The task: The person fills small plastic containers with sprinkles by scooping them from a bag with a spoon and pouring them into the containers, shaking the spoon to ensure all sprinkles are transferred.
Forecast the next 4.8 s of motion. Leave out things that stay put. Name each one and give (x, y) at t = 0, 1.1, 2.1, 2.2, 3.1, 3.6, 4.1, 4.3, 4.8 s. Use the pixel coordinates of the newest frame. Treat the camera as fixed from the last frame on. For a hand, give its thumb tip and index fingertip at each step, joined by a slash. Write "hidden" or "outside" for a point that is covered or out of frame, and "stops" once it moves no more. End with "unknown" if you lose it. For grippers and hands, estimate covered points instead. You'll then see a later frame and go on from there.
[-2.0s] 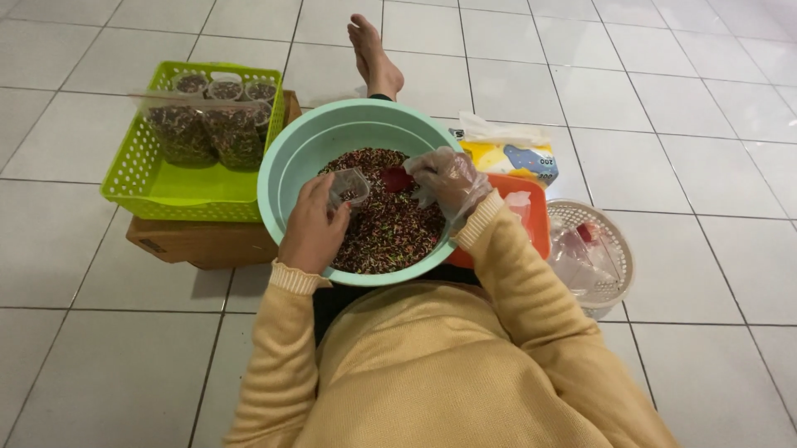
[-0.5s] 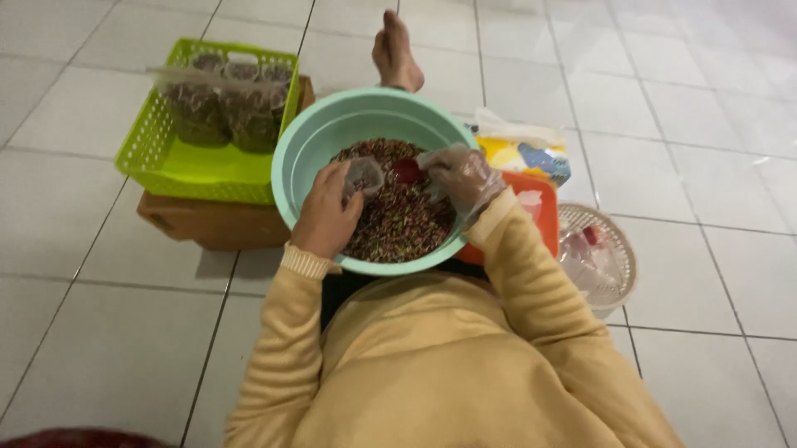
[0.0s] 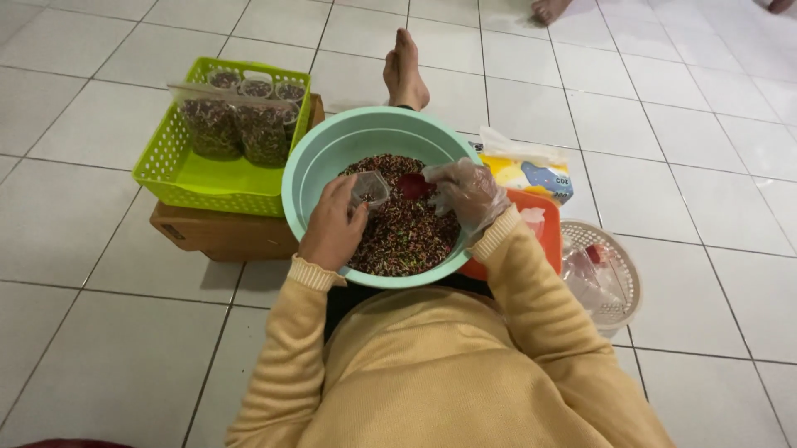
dark red plastic spoon: (416, 185) (394, 165) (414, 164) (399, 165) (414, 168) (417, 176) (413, 180) (412, 164) (412, 181)
right hand: (432, 183)/(418, 174) (431, 172)/(410, 162) (444, 171)/(425, 159) (437, 177)/(410, 165) (443, 171)/(425, 161) (433, 177)/(419, 173) (440, 173)/(424, 166) (446, 168)/(428, 161) (430, 181)/(417, 180)

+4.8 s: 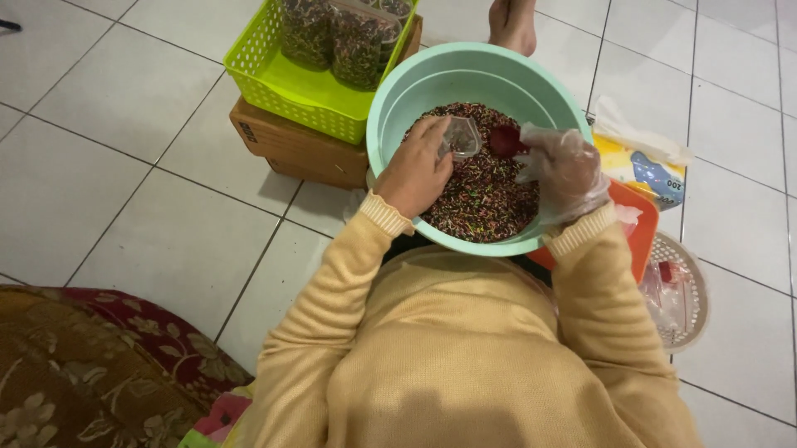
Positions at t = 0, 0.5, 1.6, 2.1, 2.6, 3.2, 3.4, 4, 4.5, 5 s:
dark red plastic spoon: (509, 141) (510, 140) (529, 137) (523, 139) (539, 129) (520, 148) (509, 154) (509, 116) (496, 145) (520, 124)
left hand: (449, 156)/(448, 120) (449, 159)/(446, 121) (448, 156)/(446, 119) (442, 146)/(447, 118) (448, 158)/(441, 120) (448, 161)/(450, 136) (442, 160)/(447, 153) stops
right hand: (530, 145)/(516, 141) (546, 144)/(536, 127) (540, 141)/(525, 126) (537, 130)/(525, 121) (569, 132)/(556, 120) (532, 147)/(523, 137) (531, 150)/(521, 138) (546, 127)/(529, 114) (522, 141)/(506, 143) (557, 137)/(543, 124)

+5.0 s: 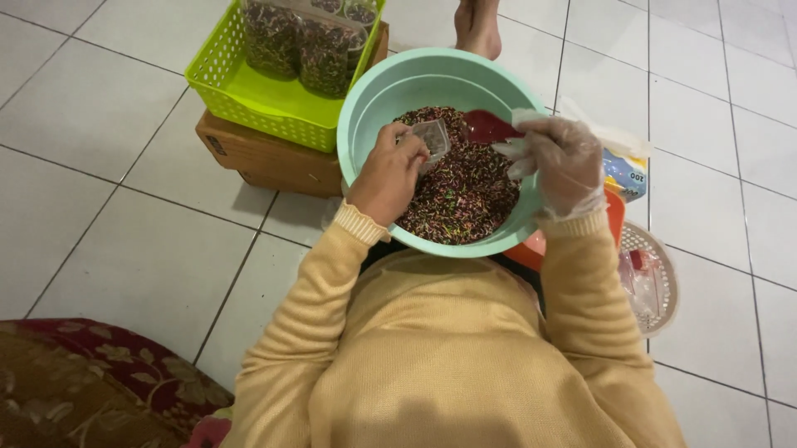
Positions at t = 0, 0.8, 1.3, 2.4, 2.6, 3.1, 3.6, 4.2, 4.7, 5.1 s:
dark red plastic spoon: (492, 127) (484, 147) (486, 111) (489, 129) (504, 144) (477, 155) (507, 126) (490, 154) (511, 126) (500, 127)
right hand: (528, 138)/(514, 126) (508, 144)/(492, 134) (527, 127)/(507, 118) (517, 142)/(502, 135) (510, 149)/(501, 144) (491, 147)/(484, 146) (534, 135)/(524, 118) (496, 145)/(491, 136) (536, 144)/(527, 117) (517, 132)/(512, 120)

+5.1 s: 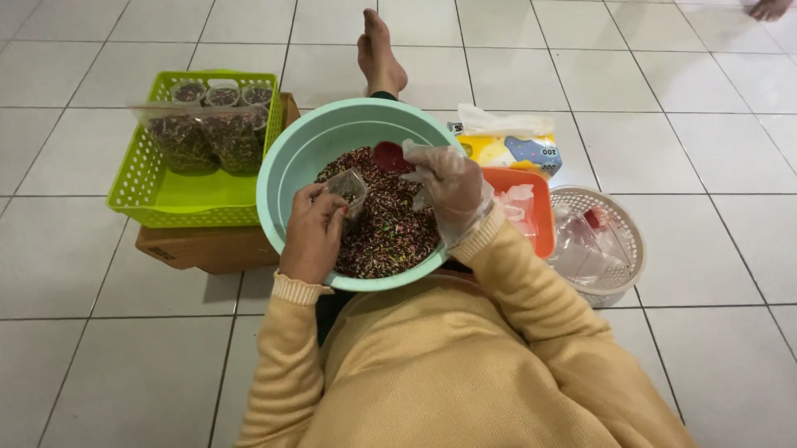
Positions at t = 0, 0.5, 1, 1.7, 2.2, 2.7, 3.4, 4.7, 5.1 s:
dark red plastic spoon: (396, 158) (401, 181) (398, 182) (391, 156) (386, 180) (393, 161) (396, 182) (392, 169) (383, 155)
right hand: (413, 157)/(404, 149) (401, 186)/(395, 175) (406, 183)/(394, 179) (417, 162)/(409, 151) (399, 174)/(392, 179) (414, 159)/(400, 145) (403, 170)/(393, 172) (403, 158)/(384, 156) (411, 154)/(402, 155)

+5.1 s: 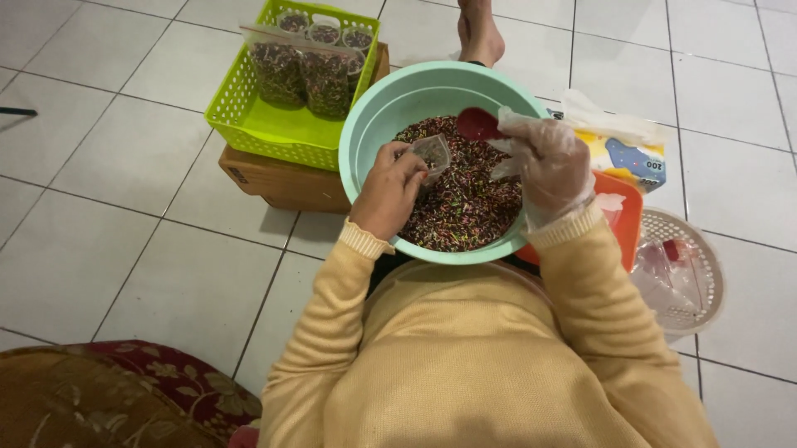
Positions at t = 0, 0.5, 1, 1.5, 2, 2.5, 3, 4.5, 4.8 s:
dark red plastic spoon: (483, 124) (485, 150) (469, 130) (482, 158) (494, 131) (481, 147) (485, 149) (492, 144) (470, 131)
right hand: (515, 130)/(504, 129) (517, 140)/(504, 136) (513, 147)/(494, 137) (510, 150)/(503, 143) (520, 141)/(506, 128) (484, 153)/(482, 147) (508, 149)/(495, 139) (518, 142)/(507, 127) (514, 149)/(489, 136)

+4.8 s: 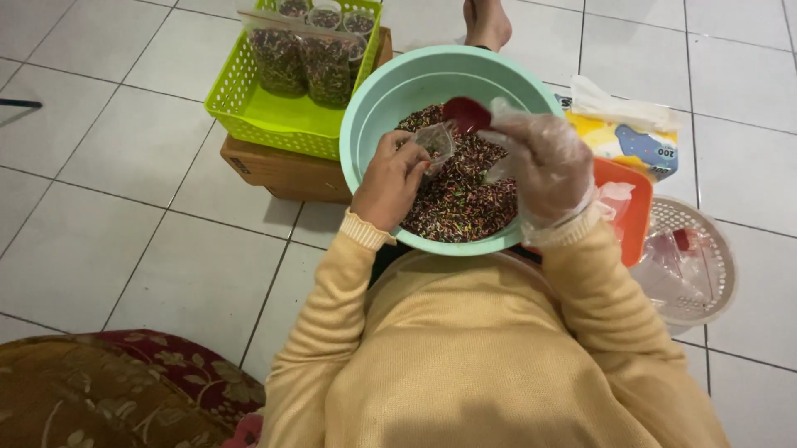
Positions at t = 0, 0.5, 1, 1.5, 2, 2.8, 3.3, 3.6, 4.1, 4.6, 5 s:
dark red plastic spoon: (472, 117) (483, 143) (489, 111) (488, 137) (489, 139) (485, 123) (483, 133) (475, 114) (478, 143) (483, 112) (480, 136)
left hand: (425, 161)/(424, 160) (424, 160)/(423, 158) (423, 160)/(424, 160) (423, 160)/(423, 160) (424, 160)/(424, 161) (429, 161)/(427, 159) (430, 164)/(429, 159) (430, 163)/(429, 152) (418, 170)/(422, 137) (411, 170)/(422, 139) (411, 165)/(425, 148)
right hand: (517, 135)/(492, 122) (497, 133)/(487, 130) (532, 118)/(511, 108) (497, 133)/(490, 128) (506, 133)/(496, 125) (511, 123)/(494, 121) (508, 129)/(493, 118) (517, 118)/(491, 110) (516, 130)/(501, 124) (522, 117)/(513, 107) (503, 137)/(489, 128)

